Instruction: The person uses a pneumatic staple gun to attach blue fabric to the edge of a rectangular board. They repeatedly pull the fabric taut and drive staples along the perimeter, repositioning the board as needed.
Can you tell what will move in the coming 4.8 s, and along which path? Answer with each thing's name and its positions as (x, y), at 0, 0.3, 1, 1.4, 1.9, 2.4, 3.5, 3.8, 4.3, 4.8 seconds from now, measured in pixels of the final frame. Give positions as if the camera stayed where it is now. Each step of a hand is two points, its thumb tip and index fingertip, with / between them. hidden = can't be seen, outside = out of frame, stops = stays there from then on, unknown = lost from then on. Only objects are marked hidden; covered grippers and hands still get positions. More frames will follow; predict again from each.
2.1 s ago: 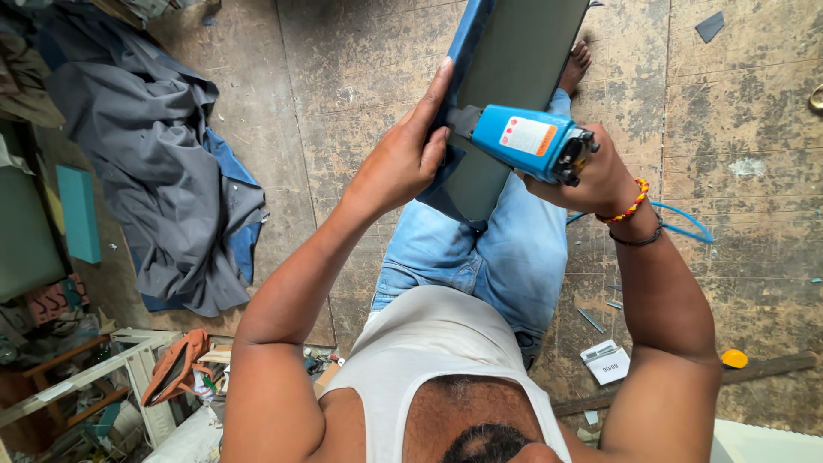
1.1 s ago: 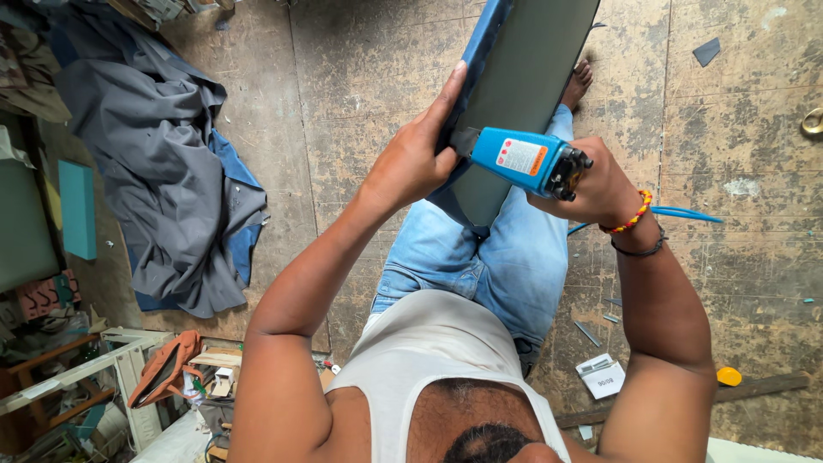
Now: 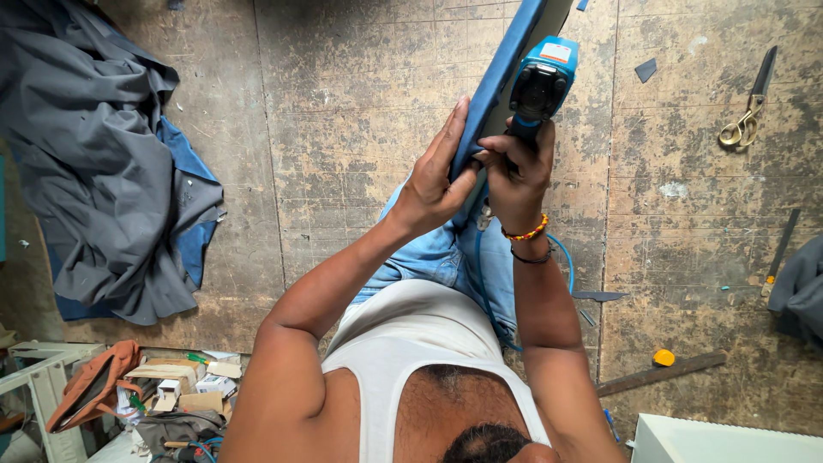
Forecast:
board covered in blue fabric: (499, 96) (482, 76) (474, 98) (478, 91) (478, 84) (488, 109) (514, 109) (512, 112) (521, 104) (524, 112)
left hand: (467, 168)/(460, 100) (468, 135)/(446, 96) (456, 121)/(429, 84) (454, 128)/(428, 88) (448, 129)/(385, 79) (491, 173)/(449, 121) (517, 139)/(494, 84) (521, 137)/(487, 93) (519, 132)/(499, 80) (518, 140)/(507, 90)
right hand: (484, 149)/(487, 142) (468, 137)/(473, 133) (527, 195)/(543, 175) (516, 190)/(518, 158) (520, 176)/(526, 152) (555, 173)/(576, 157) (561, 93)/(554, 101) (535, 116)/(545, 99) (536, 120)/(536, 114) (561, 116)/(557, 127)

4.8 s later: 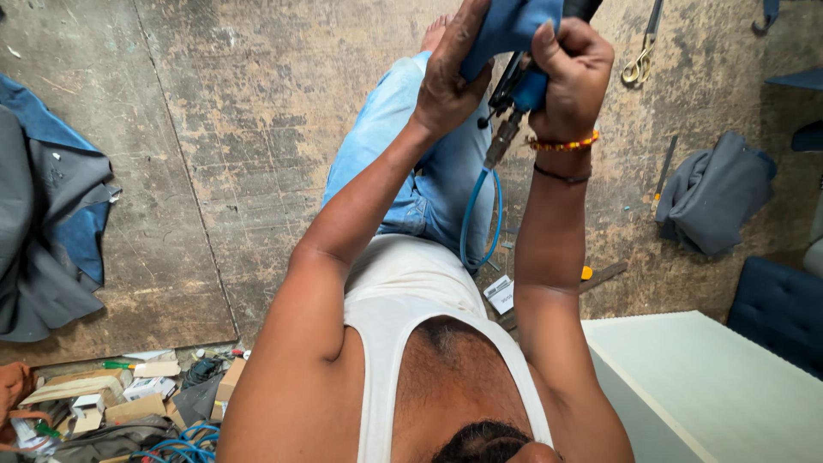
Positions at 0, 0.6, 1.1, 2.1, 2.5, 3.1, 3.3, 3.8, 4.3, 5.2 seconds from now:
board covered in blue fabric: (499, 28) (484, 23) (486, 23) (454, 45) (447, 46) (441, 56) (449, 41) (441, 37) outside (443, 5)
left hand: (485, 66)/(482, 2) (478, 62)/outside (481, 46)/outside outside outside outside outside outside outside outside
right hand: (544, 28)/(537, 43) (515, 8)/(500, 2) outside (595, 68)/(624, 56) (528, 78)/(541, 27) (504, 30)/outside (515, 20)/outside (474, 16)/(483, 2) outside outside

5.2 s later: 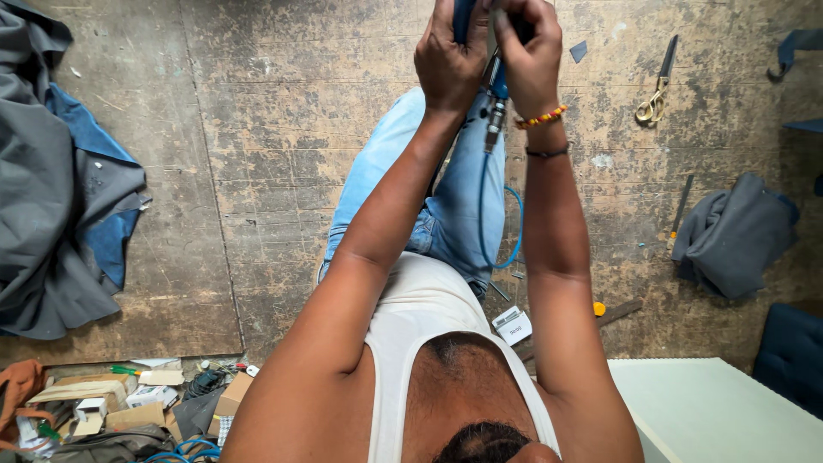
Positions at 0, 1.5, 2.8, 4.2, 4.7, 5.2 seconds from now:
board covered in blue fabric: (468, 39) (483, 25) (482, 45) (506, 61) (498, 63) (518, 42)
left hand: (487, 10)/outside (491, 25)/outside (509, 55)/outside outside (500, 9)/outside (543, 25)/outside
right hand: (498, 16)/(502, 13) (546, 87)/(563, 54) (586, 68)/(600, 57) (563, 6)/outside (548, 9)/(540, 1) (546, 7)/(544, 8)

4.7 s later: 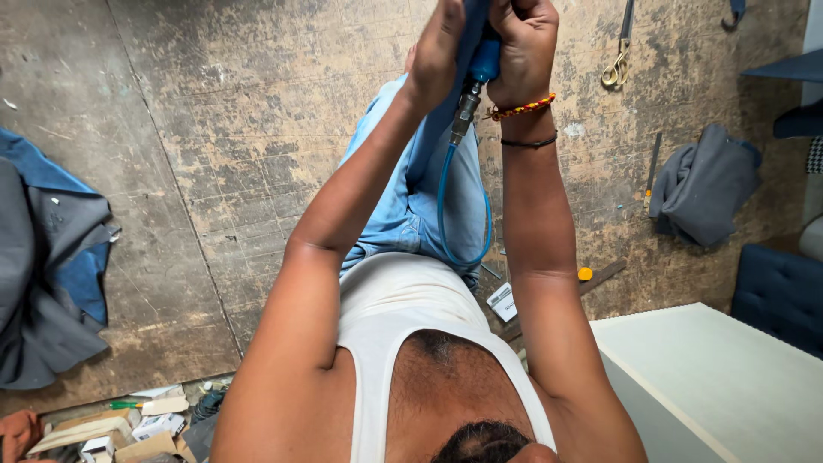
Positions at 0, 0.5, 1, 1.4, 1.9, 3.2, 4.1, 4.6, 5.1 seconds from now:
board covered in blue fabric: (460, 58) (477, 34) (437, 78) (446, 75) (460, 50) (464, 21) (450, 27) (477, 11) outside
left hand: (456, 5)/outside (501, 16)/outside (451, 10)/outside (449, 1)/(435, 7) (452, 8)/outside (486, 31)/outside outside outside outside
right hand: (503, 1)/outside outside (537, 65)/(543, 25) (524, 71)/(532, 35) (530, 39)/(531, 15) (530, 166)/(563, 150) (575, 144)/(601, 136) outside outside

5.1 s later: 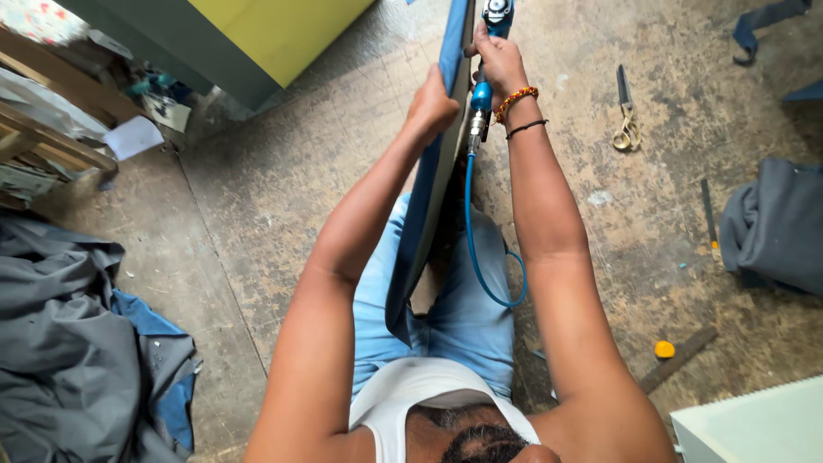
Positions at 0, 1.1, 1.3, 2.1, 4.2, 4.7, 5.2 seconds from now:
board covered in blue fabric: (433, 154) (439, 137) (431, 134) (428, 136) (429, 155) (438, 160) (446, 158)
left hand: (450, 100)/(443, 69) (435, 14)/outside outside outside (428, 42)/(414, 3) unknown
right hand: (473, 5)/(464, 46) outside/(455, 21) outside/(444, 21) outside/(448, 21) (468, 60)/(477, 46) (466, 50)/(459, 74) (480, 29)/(468, 79)

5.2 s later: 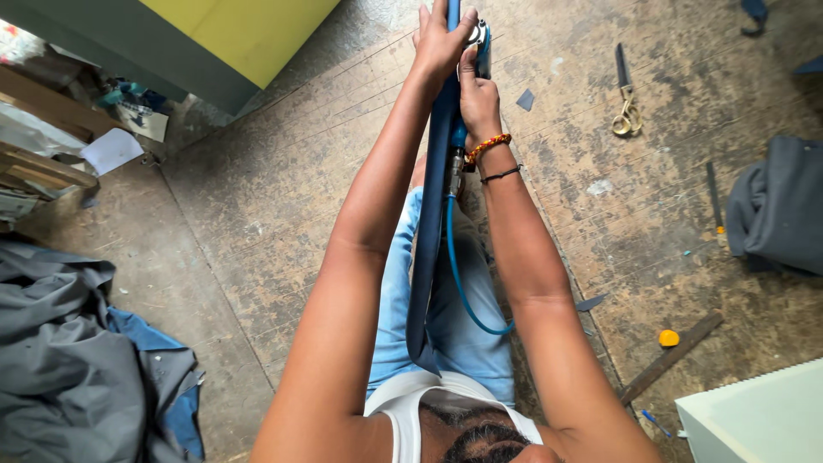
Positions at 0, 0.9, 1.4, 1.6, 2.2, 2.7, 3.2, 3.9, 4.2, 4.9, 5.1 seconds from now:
board covered in blue fabric: (435, 174) (420, 155) (421, 158) (422, 153) (409, 165) (415, 174) (412, 178) (419, 177) (429, 170) (430, 165) (421, 172)
left hand: outside (420, 43)/(437, 24) (414, 9)/outside outside (402, 41)/outside (401, 54)/(385, 4) (402, 73)/(386, 9) (432, 59)/(405, 13) (476, 25)/(454, 0) (423, 81)/(452, 85) (419, 68)/(425, 35)
right hand: (463, 32)/(454, 87) (441, 14)/(428, 75) (448, 19)/(427, 71) (449, 16)/(433, 71) (435, 101)/(453, 64) (460, 83)/(455, 63) (460, 103)/(455, 84) (454, 87)/(483, 53) (445, 74)/(441, 87) (446, 54)/(432, 108) (441, 55)/(427, 105)

